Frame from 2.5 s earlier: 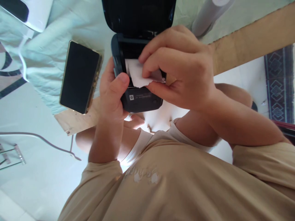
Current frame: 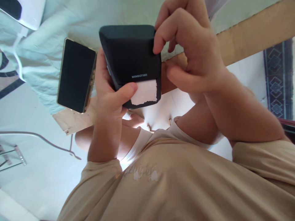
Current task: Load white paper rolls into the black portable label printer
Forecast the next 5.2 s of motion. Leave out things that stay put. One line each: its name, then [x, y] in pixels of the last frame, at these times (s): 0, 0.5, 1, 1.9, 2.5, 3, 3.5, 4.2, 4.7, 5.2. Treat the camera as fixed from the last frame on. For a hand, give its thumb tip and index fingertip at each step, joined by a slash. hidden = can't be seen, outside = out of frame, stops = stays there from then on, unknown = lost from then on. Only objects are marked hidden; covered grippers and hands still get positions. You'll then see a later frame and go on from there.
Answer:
white paper roll: [144, 91] [142, 98] [142, 96] [140, 95] [140, 95] [138, 64] [138, 67] hidden hidden [196, 24]
left hand: [128, 100]/[111, 46] [114, 89]/[119, 47] [121, 85]/[120, 48] unknown
right hand: [176, 66]/[148, 51] [150, 78]/[135, 27] [149, 84]/[134, 27] [144, 74]/[133, 25] [147, 80]/[125, 34] [163, 4]/[151, 30] [145, 56]/[134, 51] unknown

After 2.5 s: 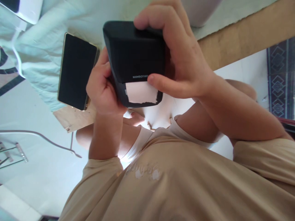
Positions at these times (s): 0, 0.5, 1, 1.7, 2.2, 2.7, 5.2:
white paper roll: [142, 92] [141, 60] [141, 64] hidden hidden [202, 17] [176, 30]
white paper roll: [202, 11] hidden hidden hidden hidden hidden [220, 9]
left hand: [107, 64]/[112, 63] [113, 53]/[124, 43] [119, 65]/[129, 49] [118, 60]/[124, 43] [113, 60]/[119, 37] [114, 56]/[121, 40] [116, 56]/[120, 36]
right hand: [151, 75]/[128, 28] outside/[155, 23] [148, 51]/[136, 47] unknown

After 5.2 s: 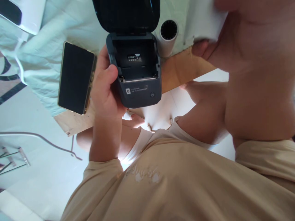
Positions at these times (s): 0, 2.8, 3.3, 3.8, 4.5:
white paper roll: [205, 18] [130, 59] [132, 67] [133, 71] [139, 74]
left hand: [111, 64]/[116, 44] [106, 79]/[116, 53] unknown
right hand: [208, 17]/[197, 25] [143, 49]/[136, 60] [137, 49]/[137, 69] [131, 87]/[138, 84] [143, 88]/[171, 79]

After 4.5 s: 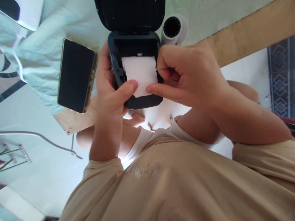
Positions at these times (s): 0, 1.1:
left hand: [128, 97]/[111, 43] [130, 104]/[104, 45]
right hand: [144, 87]/[173, 78] [159, 52]/[159, 32]

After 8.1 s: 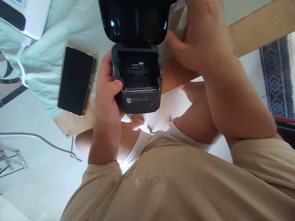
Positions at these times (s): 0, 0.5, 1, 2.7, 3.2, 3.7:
white paper roll: hidden hidden [140, 69] [138, 79] [142, 86] [143, 98]
white paper roll: [177, 15] [190, 15] [203, 14] stops
left hand: [118, 91]/[120, 49] [115, 94]/[115, 51] [115, 81]/[122, 51] [127, 111]/[104, 41] [131, 110]/[109, 45] [118, 116]/[107, 42]

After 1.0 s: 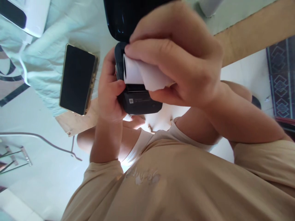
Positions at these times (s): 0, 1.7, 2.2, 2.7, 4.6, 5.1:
black portable label printer: [139, 77] [138, 78] [141, 72] [139, 75] stops
white paper roll: [144, 71] [141, 80] [144, 86] [146, 99] [143, 99] [144, 96]
left hand: [118, 82]/[124, 51] [129, 113]/[107, 40] [133, 110]/[112, 44] [120, 117]/[109, 41] [130, 89]/[128, 50] unknown
right hand: [151, 91]/[115, 61] [147, 77]/[160, 62] [162, 78]/[147, 54] [153, 86]/[132, 46] [149, 92]/[131, 41] [133, 73]/[127, 44]

